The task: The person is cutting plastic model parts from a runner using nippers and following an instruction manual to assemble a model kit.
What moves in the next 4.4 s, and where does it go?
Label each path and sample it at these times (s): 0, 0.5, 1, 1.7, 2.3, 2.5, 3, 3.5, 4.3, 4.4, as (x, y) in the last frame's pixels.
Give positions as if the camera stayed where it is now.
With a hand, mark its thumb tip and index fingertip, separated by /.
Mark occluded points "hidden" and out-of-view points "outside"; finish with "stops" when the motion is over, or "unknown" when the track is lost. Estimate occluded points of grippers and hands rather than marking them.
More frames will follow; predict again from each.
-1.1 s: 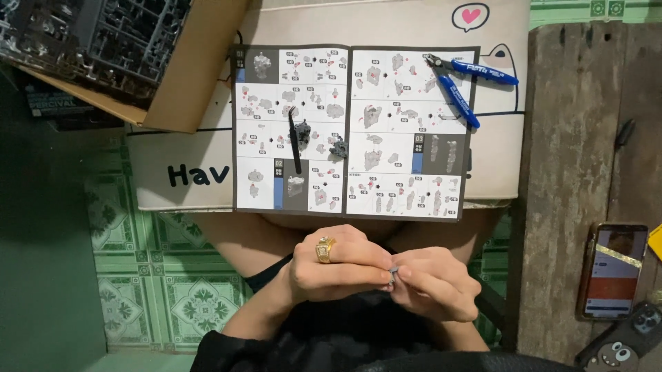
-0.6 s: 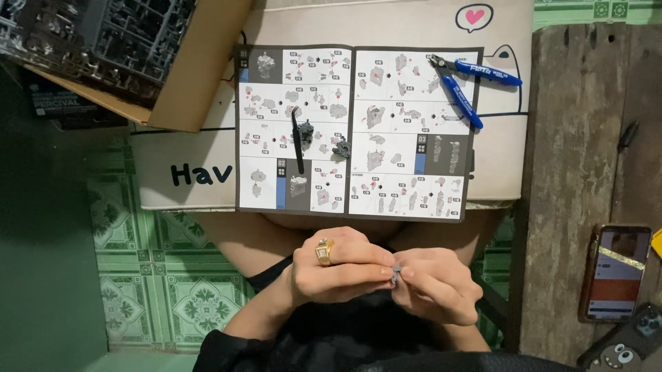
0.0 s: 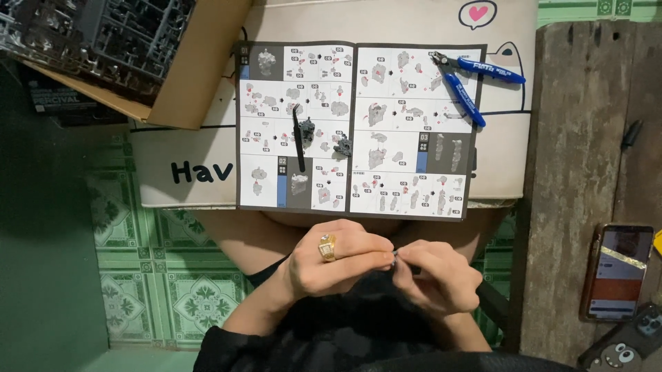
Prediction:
small slim gray model part: (395, 257) (391, 254) (389, 243) (388, 230) (384, 232) (384, 241) (385, 256) (387, 240) (382, 213) (381, 213)
left hand: (383, 257)/(387, 256) (387, 258)/(387, 248) (379, 250)/(380, 238) (377, 238)/(383, 226) (376, 229)/(379, 227) (378, 236)/(378, 237) (374, 259)/(376, 253) (377, 243)/(379, 235) (372, 214)/(375, 207) (370, 216)/(374, 210)
right hand: (394, 258)/(405, 252) (395, 257)/(405, 245) (389, 256)/(403, 231) (390, 240)/(395, 223) (394, 233)/(385, 230) (394, 242)/(384, 239) (402, 255)/(391, 253) (403, 238)/(396, 238) (397, 215)/(387, 209) (395, 215)/(386, 211)

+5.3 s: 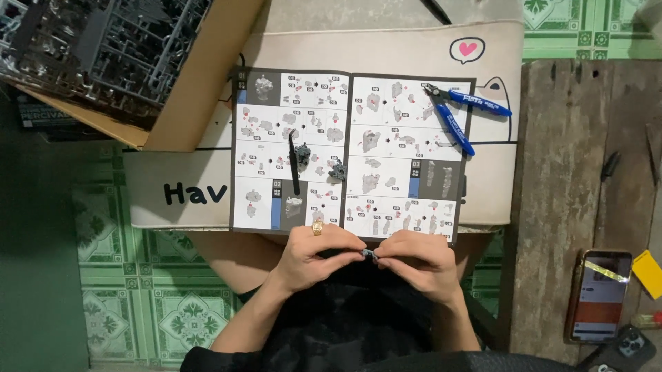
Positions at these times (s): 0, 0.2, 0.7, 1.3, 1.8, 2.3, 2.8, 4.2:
small slim gray model part: (369, 254) (371, 258) (369, 264) (399, 200) (400, 199) (401, 199) (402, 198) (421, 212)
chunky dark gray model subassembly: (337, 172) (337, 172) (337, 172) (337, 172) (337, 172) (342, 181) (344, 199) (354, 222)
left hand: (361, 254)/(362, 250) (363, 262)/(361, 257) (361, 265)/(361, 261) (344, 194)/(333, 183) (324, 177)/(313, 161) (341, 189)/(339, 178) (345, 203)/(349, 189) (356, 226)/(350, 210)
right hand: (381, 258)/(375, 256) (380, 259)/(376, 258) (379, 264)/(373, 263) (406, 209)/(404, 204) (408, 206)/(406, 202) (410, 204)/(406, 200) (411, 204)/(408, 201) (427, 215)/(431, 210)

